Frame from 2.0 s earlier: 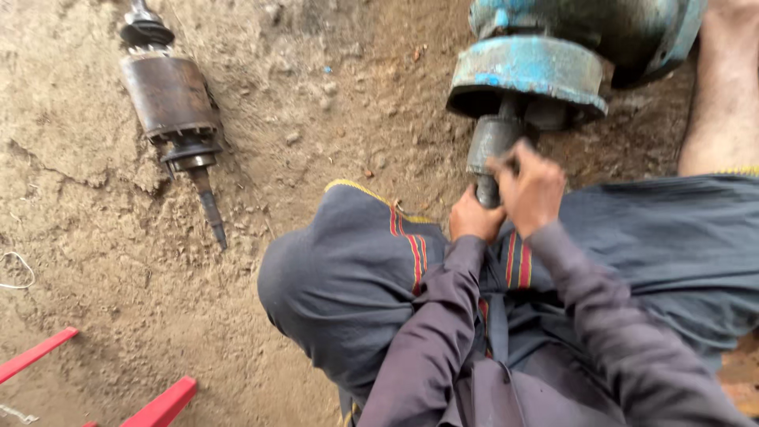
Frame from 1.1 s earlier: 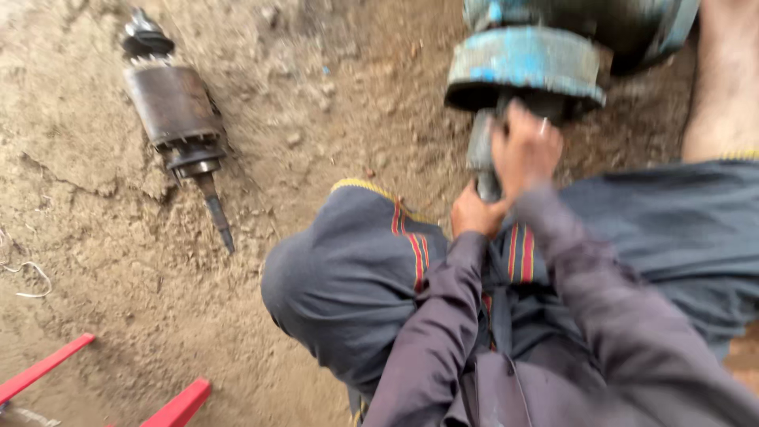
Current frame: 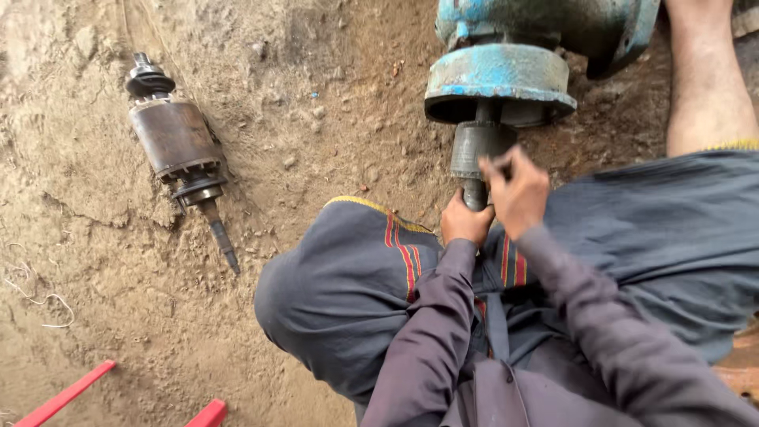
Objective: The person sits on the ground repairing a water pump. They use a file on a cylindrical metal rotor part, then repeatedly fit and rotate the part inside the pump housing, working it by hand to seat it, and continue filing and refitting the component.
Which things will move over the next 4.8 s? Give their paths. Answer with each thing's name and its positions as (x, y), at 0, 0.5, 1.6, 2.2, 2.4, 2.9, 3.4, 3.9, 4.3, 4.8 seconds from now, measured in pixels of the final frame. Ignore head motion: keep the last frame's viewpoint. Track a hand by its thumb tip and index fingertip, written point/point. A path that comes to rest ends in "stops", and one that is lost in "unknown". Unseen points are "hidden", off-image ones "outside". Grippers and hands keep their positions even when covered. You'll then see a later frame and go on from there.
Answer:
small folded piece of sandpaper: (500, 163) (507, 139) (515, 127) (518, 163) (521, 132) (509, 167) (504, 123) (492, 156) (502, 163) (518, 123)
left hand: (494, 204)/(471, 190) (490, 205)/(468, 193) (492, 205)/(468, 190) (497, 206)/(471, 188) (498, 205)/(474, 190) (498, 203)/(474, 187) (500, 205)/(475, 192) (507, 199)/(478, 189) (509, 200)/(481, 189) (500, 205)/(475, 187)
right hand: (484, 145)/(502, 152) (488, 144)/(506, 151) (494, 143)/(511, 148) (496, 145)/(515, 153) (500, 139)/(518, 147) (492, 144)/(512, 152) (486, 140)/(510, 142) (477, 148)/(495, 151) (480, 149)/(496, 151) (494, 138)/(512, 142)

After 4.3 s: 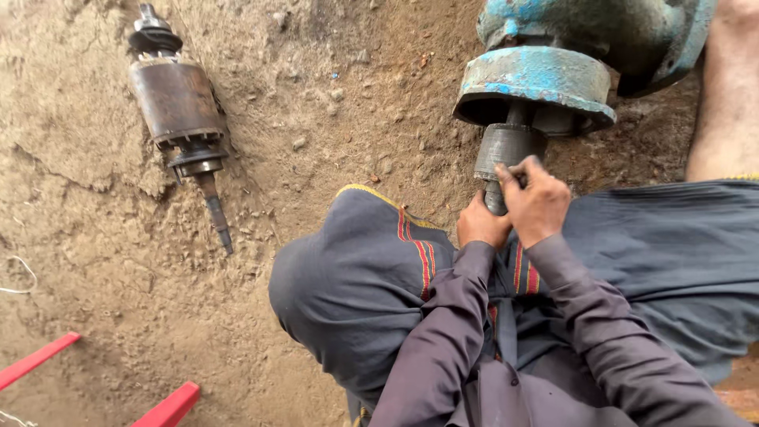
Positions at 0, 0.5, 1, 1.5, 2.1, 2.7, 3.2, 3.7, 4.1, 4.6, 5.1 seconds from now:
small folded piece of sandpaper: (519, 170) (541, 131) (530, 166) (570, 208) (589, 229) (537, 157) (547, 145) (536, 148) (539, 141) (541, 133) (545, 129)
grey cylindrical pump rotor on its shaft: (505, 153) (501, 154) (502, 148) (507, 137) (511, 132) (510, 137) (514, 146) stops
right hand: (499, 153)/(514, 157) (515, 143)/(532, 150) (523, 161)/(536, 169) (581, 195)/(563, 204) (593, 223)/(584, 216) (533, 161)/(536, 158) (525, 144)/(545, 135) (531, 147)/(534, 139) (525, 156)/(524, 141) (525, 144)/(529, 136) (523, 134)/(539, 136)

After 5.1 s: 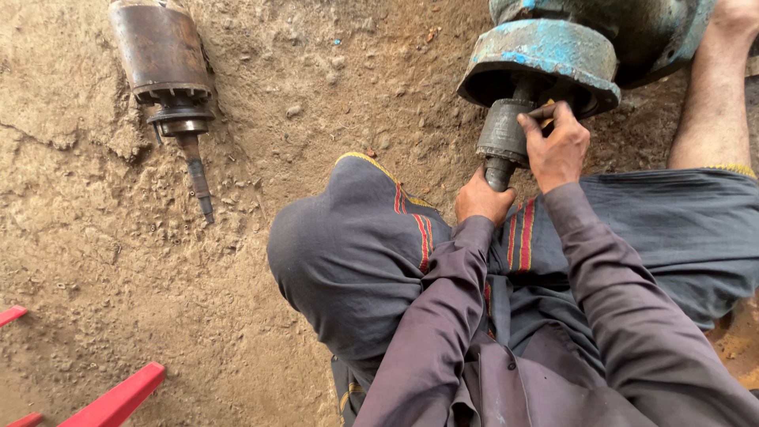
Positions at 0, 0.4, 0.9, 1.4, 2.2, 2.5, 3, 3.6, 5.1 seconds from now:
small folded piece of sandpaper: (542, 115) (543, 141) (538, 111) (517, 123) (526, 133) (527, 144) (526, 105) (520, 146) (528, 146)
left hand: (512, 190)/(488, 174) (512, 190)/(490, 173) (510, 190)/(487, 176) (516, 189)/(488, 176) (511, 192)/(488, 178) (510, 190)/(486, 178) (504, 192)/(480, 175) (507, 189)/(480, 173) (496, 193)/(473, 173)
right hand: (521, 119)/(535, 122) (526, 123)/(556, 110) (518, 123)/(534, 126) (510, 123)/(527, 105) (511, 127)/(526, 125) (515, 127)/(531, 128) (507, 119)/(522, 121) (505, 135)/(519, 134) (514, 129)/(526, 133)

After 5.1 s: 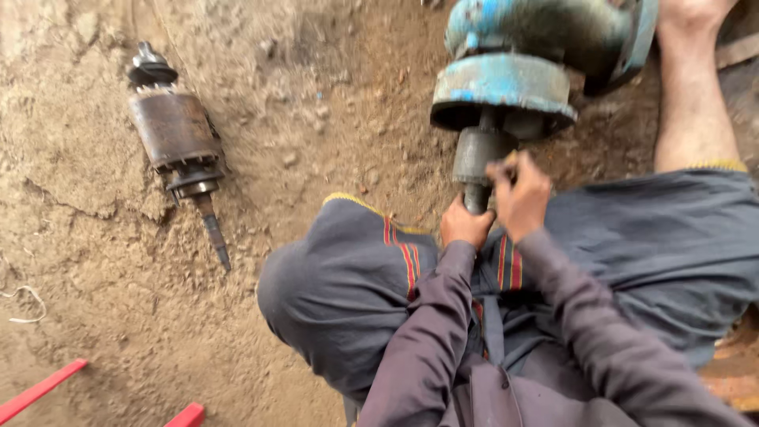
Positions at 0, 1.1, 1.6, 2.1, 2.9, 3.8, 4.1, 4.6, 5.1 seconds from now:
small folded piece of sandpaper: (509, 164) (511, 154) (513, 135) (506, 161) (506, 145) (503, 159) (508, 177) (514, 137) (506, 174)
right hand: (492, 150)/(505, 152) (494, 150)/(506, 151) (494, 150)/(508, 151) (486, 157)/(506, 154) (494, 147)/(526, 138) (497, 149)/(512, 153) (498, 151)/(509, 153) (499, 152)/(509, 159) (500, 151)/(510, 152)

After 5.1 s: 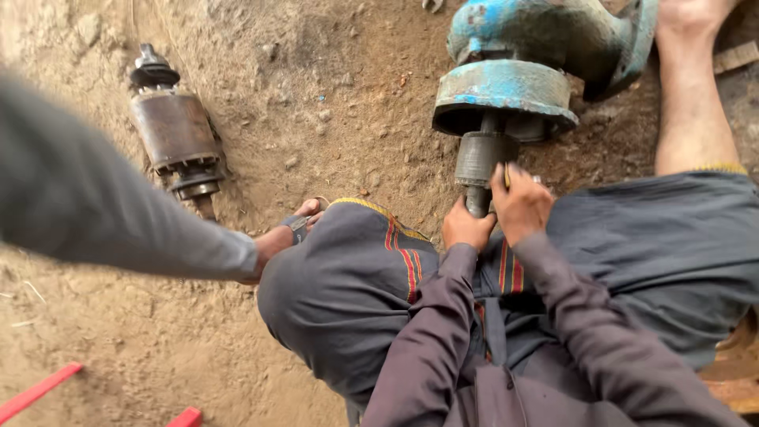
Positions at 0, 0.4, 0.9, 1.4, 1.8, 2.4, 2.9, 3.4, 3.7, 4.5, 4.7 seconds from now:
small folded piece of sandpaper: (506, 177) (513, 177) (507, 136) (485, 170) (485, 173) (484, 177) (534, 123) (538, 211) (543, 197) (504, 166) (522, 124)
grey cylindrical pump rotor on its shaft: (484, 160) (486, 160) (483, 160) (490, 155) (488, 149) (497, 151) (489, 152) (490, 154) (488, 151) (499, 154) (504, 158)
left hand: (493, 214)/(472, 200) (496, 213)/(474, 199) (497, 212)/(472, 195) (505, 212)/(477, 202) (510, 210)/(474, 197) (509, 208)/(486, 192) (499, 213)/(470, 194) (492, 214)/(469, 201) (498, 211)/(483, 199) (517, 217)/(497, 209) (518, 219)/(497, 209)
right hand: (501, 154)/(510, 155) (502, 155)/(510, 162) (496, 150)/(508, 161) (480, 151)/(492, 156) (484, 158)/(489, 155) (482, 151)/(496, 160) (522, 138)/(533, 151) (539, 195)/(541, 207) (536, 195)/(532, 202) (500, 146)/(514, 156) (504, 137)/(520, 148)

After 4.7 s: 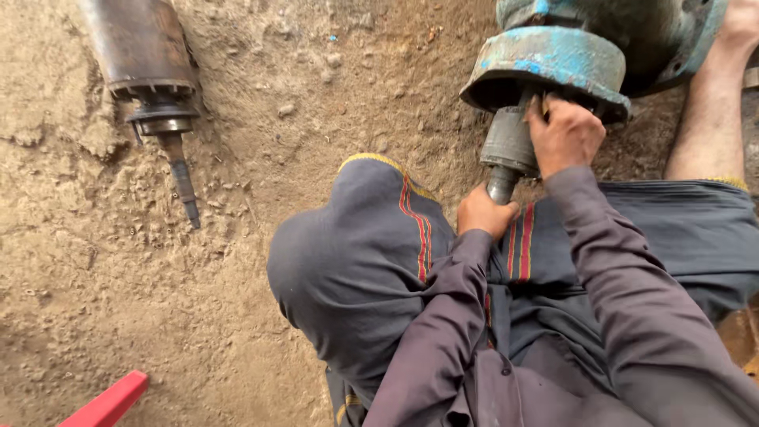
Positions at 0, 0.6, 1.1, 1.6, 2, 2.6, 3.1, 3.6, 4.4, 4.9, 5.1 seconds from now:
small folded piece of sandpaper: (544, 107) (533, 97) (526, 115) (520, 133) (514, 146) hidden hidden (543, 108) (519, 147) (532, 122) (522, 122)
right hand: (522, 117)/(535, 131) (512, 116)/(530, 120) (515, 122)/(534, 122) (520, 123)/(534, 136) (520, 123)/(536, 139) (503, 120)/(514, 125) (505, 126)/(523, 124) (525, 122)/(540, 137) (518, 128)/(533, 140) (520, 125)/(533, 140) (510, 124)/(522, 137)

